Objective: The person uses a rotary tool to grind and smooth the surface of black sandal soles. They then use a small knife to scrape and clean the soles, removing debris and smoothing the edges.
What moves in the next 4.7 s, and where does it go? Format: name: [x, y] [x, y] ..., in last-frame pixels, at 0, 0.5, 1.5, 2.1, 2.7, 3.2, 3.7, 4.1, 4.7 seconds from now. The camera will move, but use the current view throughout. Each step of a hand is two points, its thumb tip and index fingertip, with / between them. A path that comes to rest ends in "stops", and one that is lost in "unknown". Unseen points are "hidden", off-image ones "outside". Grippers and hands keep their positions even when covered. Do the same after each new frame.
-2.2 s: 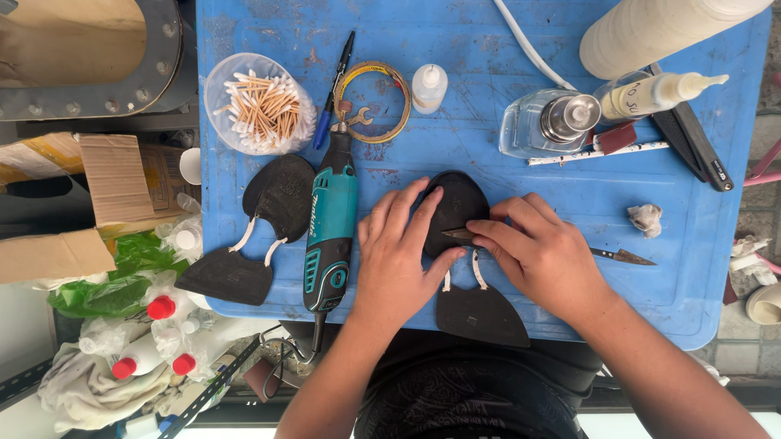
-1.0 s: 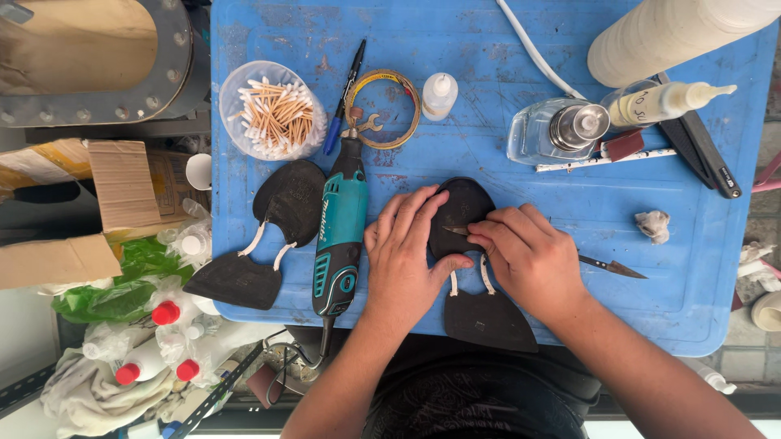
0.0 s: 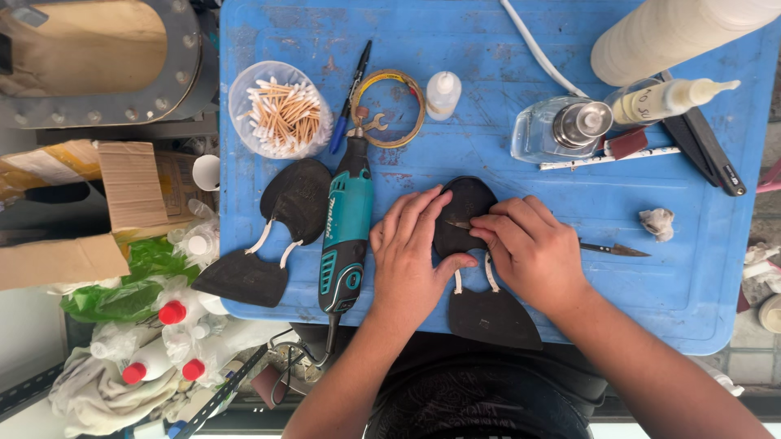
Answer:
double-ended knife with black handle: [582, 246] [586, 242] [587, 237] [582, 220] [587, 224] [581, 231] [582, 221] [579, 227] [580, 232]

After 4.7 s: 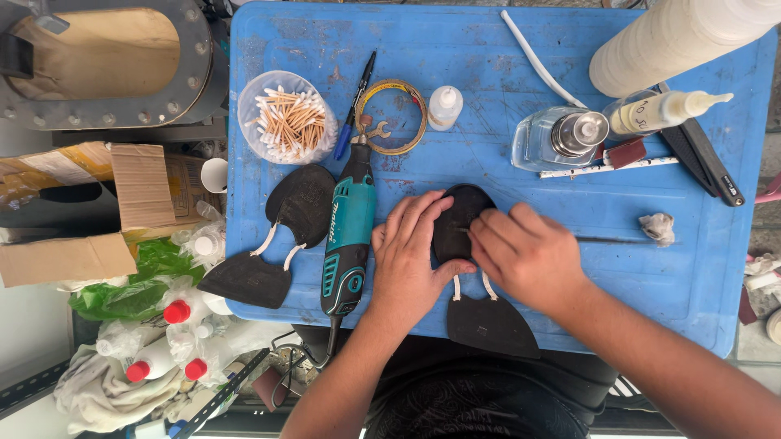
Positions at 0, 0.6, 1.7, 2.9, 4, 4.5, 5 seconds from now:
black sandal sole with white strips: [455, 239] [457, 237] [455, 239] [456, 240] [468, 256] [468, 263] [476, 264]
double-ended knife with black handle: [580, 239] [582, 236] [581, 243] [582, 232] [606, 233] stops
left hand: [476, 274]/[446, 201] [478, 270]/[445, 198] [477, 274]/[446, 201] [479, 276]/[447, 200] [460, 235]/[456, 217] [470, 223]/[464, 220] [468, 234]/[460, 230]

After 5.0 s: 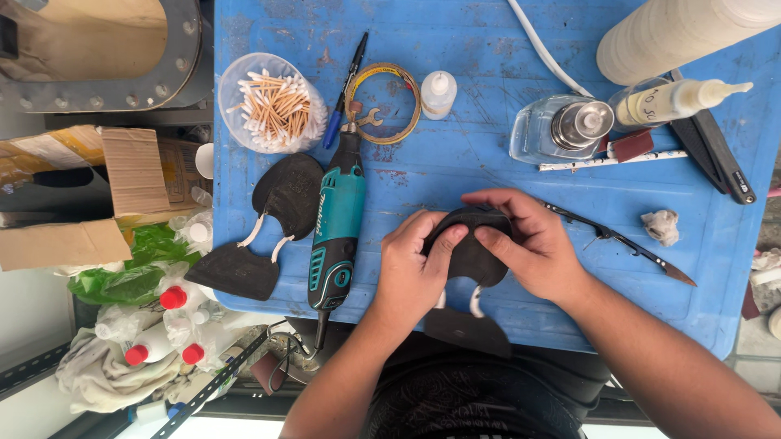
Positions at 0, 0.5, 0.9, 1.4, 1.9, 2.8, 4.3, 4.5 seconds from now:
black sandal sole with white strips: [471, 259] [483, 261] [479, 265] [484, 258] [499, 255] [500, 258] [500, 260] [498, 268]
left hand: [464, 228]/[455, 224] [476, 249]/[470, 233] [481, 224]/[455, 235] [486, 228]/[473, 220] [487, 244]/[495, 216] [498, 231]/[483, 235] [478, 255]/[486, 217] [484, 247]/[479, 231]
right hand: [482, 232]/[470, 208] [498, 216]/[489, 228] [499, 221]/[486, 233] [511, 208]/[488, 216] [534, 197]/[512, 206] [542, 197]/[517, 212] [542, 204]/[518, 213] [531, 214]/[510, 216]

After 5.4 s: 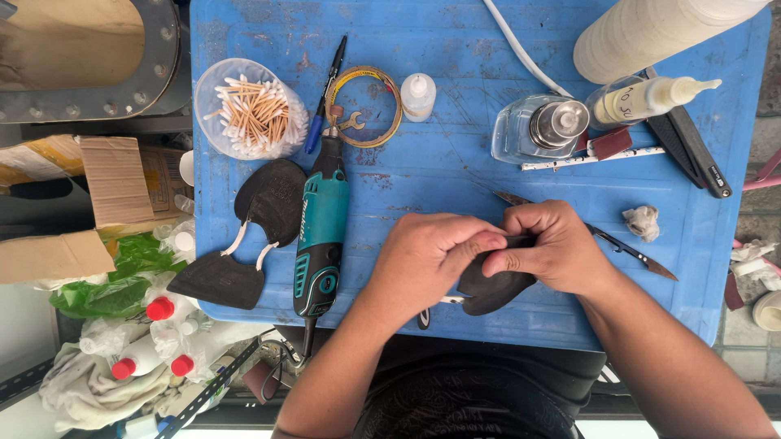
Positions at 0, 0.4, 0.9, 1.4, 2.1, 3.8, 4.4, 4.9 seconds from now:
black sandal sole with white strips: [488, 285] [477, 271] [475, 266] [493, 235] [457, 258] [450, 241] stops
folded reddish-brown sandpaper: [610, 144] [610, 144] [610, 144] [610, 144] [610, 144] hidden hidden [584, 291]
left hand: [499, 241]/[500, 232] [478, 224]/[483, 214] [462, 206]/[467, 196] [560, 337]/[536, 272] [425, 261]/[407, 229] [290, 302]/[281, 286] [328, 298]/[320, 288] [324, 284]/[314, 274]
right hand: [487, 263]/[506, 256] [500, 255]/[489, 248] [497, 234]/[482, 233] [512, 200]/[486, 187] [488, 207]/[482, 193] unknown

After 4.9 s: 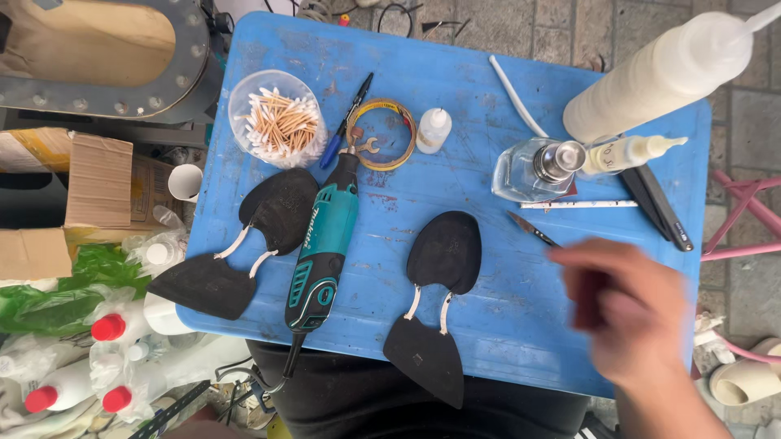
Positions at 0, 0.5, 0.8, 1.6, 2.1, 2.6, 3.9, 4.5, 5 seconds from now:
folded reddish-brown sandpaper: [588, 299] [488, 240] [485, 239] [466, 260] [452, 251] [453, 257] [473, 277] [482, 273] [486, 262]
left hand: [309, 305]/[300, 294] [411, 292]/[406, 268] [465, 278]/[433, 226] [461, 303]/[446, 225] [446, 306]/[435, 228] [446, 310]/[434, 229] [449, 310]/[433, 229] [455, 310]/[438, 228] [458, 310]/[440, 230]
right hand: [615, 311]/[569, 275] [489, 251]/[489, 225] [477, 249]/[477, 226] [460, 271]/[457, 246] [447, 262]/[453, 246] [445, 269]/[455, 262] [462, 280]/[471, 269] [483, 299]/[468, 267] [497, 269]/[498, 257]

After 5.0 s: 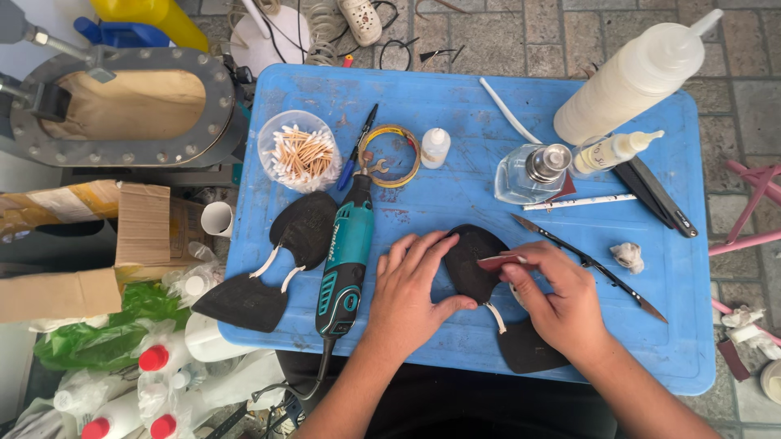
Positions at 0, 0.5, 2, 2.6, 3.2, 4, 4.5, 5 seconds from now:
black sandal sole with white strips: [472, 274] [469, 274] [461, 268] [463, 268] [464, 257] [462, 259] [469, 261] [470, 258]
folded reddish-brown sandpaper: [498, 261] [490, 261] [466, 261] [467, 275] [456, 256] [458, 260] [467, 278] [467, 270]
right hand: [511, 270]/[511, 258] [496, 278]/[506, 271] [483, 291]/[460, 257] [484, 303]/[463, 268] [471, 294]/[458, 263] [473, 294]/[459, 263] [475, 304]/[464, 270] [474, 297]/[467, 265]

